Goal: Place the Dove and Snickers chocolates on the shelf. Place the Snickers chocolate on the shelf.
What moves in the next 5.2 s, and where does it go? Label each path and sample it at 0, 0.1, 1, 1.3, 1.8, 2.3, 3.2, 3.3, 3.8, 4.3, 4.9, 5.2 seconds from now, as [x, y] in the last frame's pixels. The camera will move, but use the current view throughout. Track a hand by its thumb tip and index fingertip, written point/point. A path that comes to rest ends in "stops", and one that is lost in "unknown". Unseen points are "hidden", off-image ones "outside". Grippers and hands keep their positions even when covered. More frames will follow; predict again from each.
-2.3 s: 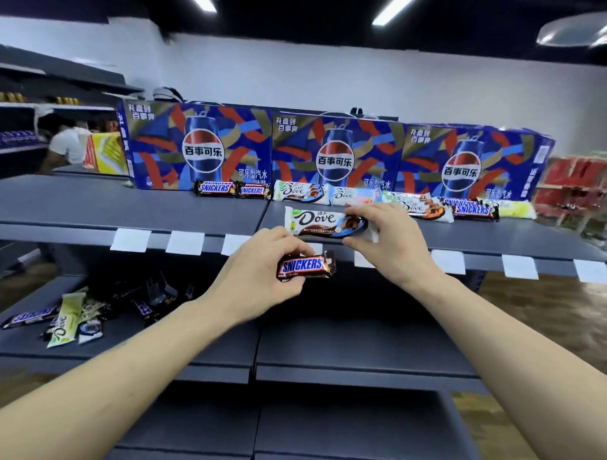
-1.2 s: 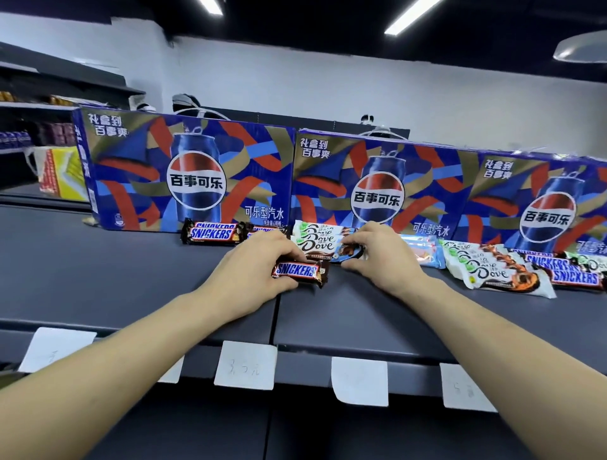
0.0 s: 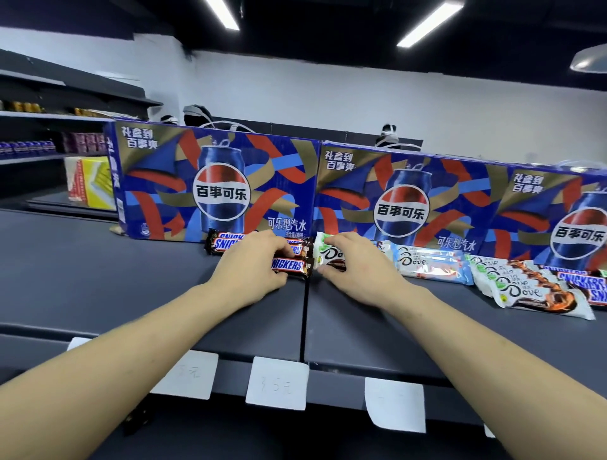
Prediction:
long Snickers bar: [126, 399] [126, 399] [126, 399] [126, 399] [126, 399] [126, 399] [126, 399] [118, 398] [121, 425] outside outside outside
small Snickers bar: hidden hidden hidden hidden [189, 368] [189, 368] [189, 368] [189, 368] [196, 435] [209, 442] outside outside
left hand: [285, 271]/[293, 255] [279, 268]/[286, 253] [268, 289]/[264, 260] [273, 339]/[261, 306] outside outside [143, 430]/[137, 406] [141, 432]/[131, 412] [143, 452]/[137, 434] outside/[143, 443] outside/[155, 443] outside/[152, 445]
right hand: [317, 264]/[325, 235] [313, 263]/[320, 234] [298, 290]/[304, 256] [286, 339]/[302, 289] outside outside [172, 396]/[183, 361] [175, 396]/[185, 368] [171, 455]/[182, 431] outside/[214, 424] outside/[211, 452] outside

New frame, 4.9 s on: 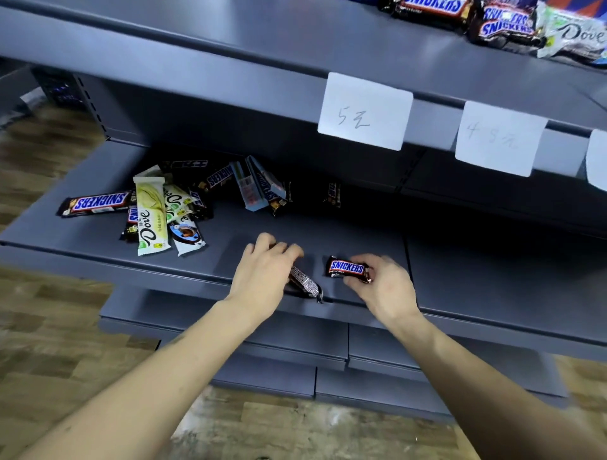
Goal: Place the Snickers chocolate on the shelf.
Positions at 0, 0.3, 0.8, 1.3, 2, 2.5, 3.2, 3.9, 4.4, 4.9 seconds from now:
long Snickers bar: [299, 278] [303, 271] [293, 267] [298, 274] [365, 340] outside outside [558, 9] [550, 22] [546, 20]
small Snickers bar: [348, 268] [354, 274] [354, 278] [357, 276] [415, 305] outside outside [527, 31] [521, 32] [517, 29]
left hand: [281, 270]/[300, 246] [298, 263]/[299, 246] [279, 267]/[285, 239] [285, 272]/[306, 252] [353, 353]/[359, 327] outside outside [541, 16]/outside [522, 29]/outside [514, 32]/outside
right hand: [346, 276]/[349, 258] [348, 283]/[351, 265] [350, 287]/[355, 271] [353, 285]/[359, 269] [411, 318]/[417, 295] outside outside [547, 56]/[529, 22] [542, 56]/[526, 18] [528, 55]/[531, 5]

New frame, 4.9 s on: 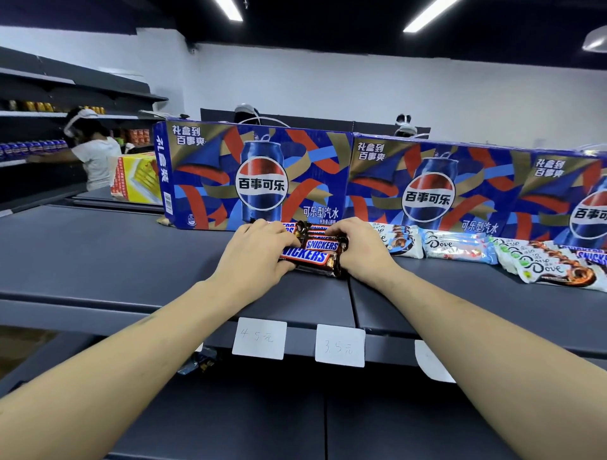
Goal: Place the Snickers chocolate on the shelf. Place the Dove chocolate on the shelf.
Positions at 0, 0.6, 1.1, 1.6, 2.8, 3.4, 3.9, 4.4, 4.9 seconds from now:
long Snickers bar: [305, 257] [325, 260] [449, 286] [566, 304] [606, 276] outside outside stops
left hand: [297, 260]/[301, 238] [320, 268]/[320, 242] [474, 311]/[476, 285] outside outside outside outside outside outside
right hand: [336, 256]/[328, 232] [363, 254]/[356, 233] [518, 292]/[507, 265] outside outside outside outside outside outside

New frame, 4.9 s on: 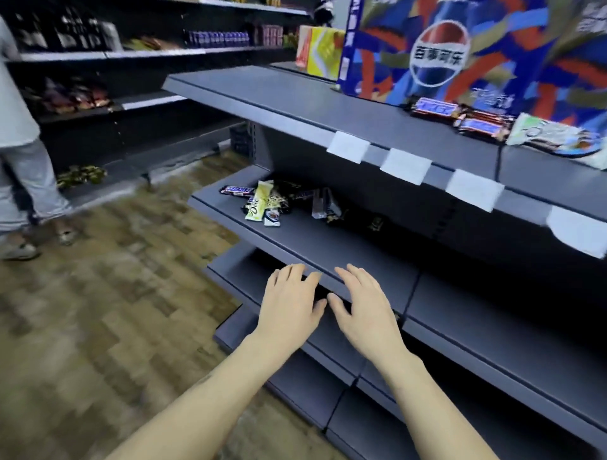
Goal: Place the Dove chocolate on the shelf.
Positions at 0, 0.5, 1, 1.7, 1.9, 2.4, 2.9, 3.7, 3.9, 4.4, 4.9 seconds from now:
white and brown Dove bar: [272, 216] [272, 216] [273, 214] [291, 238] [293, 241] [301, 244] [299, 249] [357, 298] [403, 325] [602, 398] outside
light blue and pink Dove bar: [319, 204] [319, 204] [317, 201] [331, 247] [335, 248] [354, 255] [362, 260] [385, 281] [442, 300] outside outside
left hand: [324, 298]/[318, 272] [289, 243]/[284, 229] [294, 245]/[281, 215] [313, 248]/[307, 237] [289, 250]/[309, 231] [299, 245]/[304, 226] [287, 245]/[303, 233] [339, 308]/[351, 288] [383, 331]/[399, 309] [558, 405]/[602, 369] outside
right hand: [331, 291]/[338, 263] [302, 244]/[310, 227] [306, 222]/[312, 206] [340, 240]/[338, 239] [335, 257]/[343, 241] [353, 260]/[355, 247] [362, 267]/[374, 260] [392, 296]/[398, 276] [455, 323]/[464, 297] outside outside

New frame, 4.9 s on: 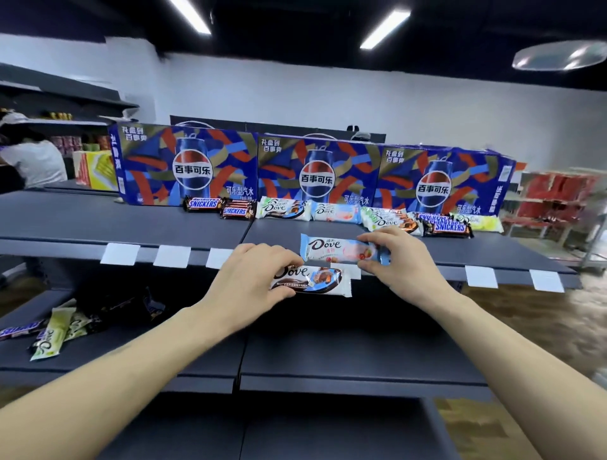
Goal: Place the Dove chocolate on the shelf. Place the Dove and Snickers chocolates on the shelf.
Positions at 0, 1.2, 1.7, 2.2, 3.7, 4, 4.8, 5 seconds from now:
white and brown Dove bar: [308, 279] [284, 214] [285, 215] [285, 211] stops
light blue and pink Dove bar: [343, 250] [342, 224] [339, 217] stops
long Snickers bar: [150, 305] [150, 305] [150, 305] [150, 305] [150, 305] [150, 305] [149, 307] [157, 320]
light blue and pink Dove bar: [158, 298] [158, 298] [158, 298] [158, 298] [158, 298] [158, 298] [164, 296] [173, 308]
left hand: [294, 291]/[300, 262] [275, 215]/[285, 204] [280, 213]/[283, 205] [295, 215]/[296, 204] [112, 357]/[113, 332] [117, 354]/[117, 339] [149, 325]/[152, 306] [146, 328]/[152, 313]
right hand: [360, 262]/[359, 237] [352, 225]/[353, 212] [346, 213]/[346, 213] [340, 225]/[345, 206] [139, 359]/[153, 321] [137, 351]/[149, 327] [162, 302]/[162, 306] [175, 313]/[171, 316]

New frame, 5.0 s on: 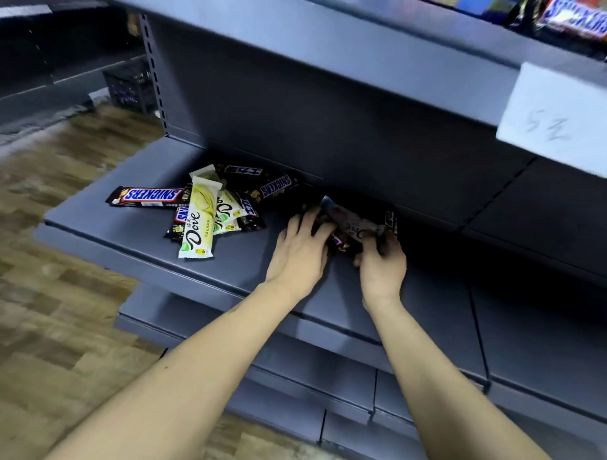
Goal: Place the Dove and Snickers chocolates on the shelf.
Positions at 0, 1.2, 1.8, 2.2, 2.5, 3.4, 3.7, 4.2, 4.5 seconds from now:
long Snickers bar: [333, 234] [330, 280] [329, 287] [399, 363] outside hidden hidden hidden outside
light blue and pink Dove bar: [352, 221] [393, 293] [404, 292] [451, 318] outside hidden hidden outside outside
left hand: [323, 245]/[329, 223] [328, 271]/[320, 264] [303, 290]/[317, 261] [356, 356]/[367, 333] outside unknown
right hand: [371, 236]/[364, 240] [411, 306]/[403, 272] [419, 312]/[426, 280] [466, 343]/[478, 303] outside unknown

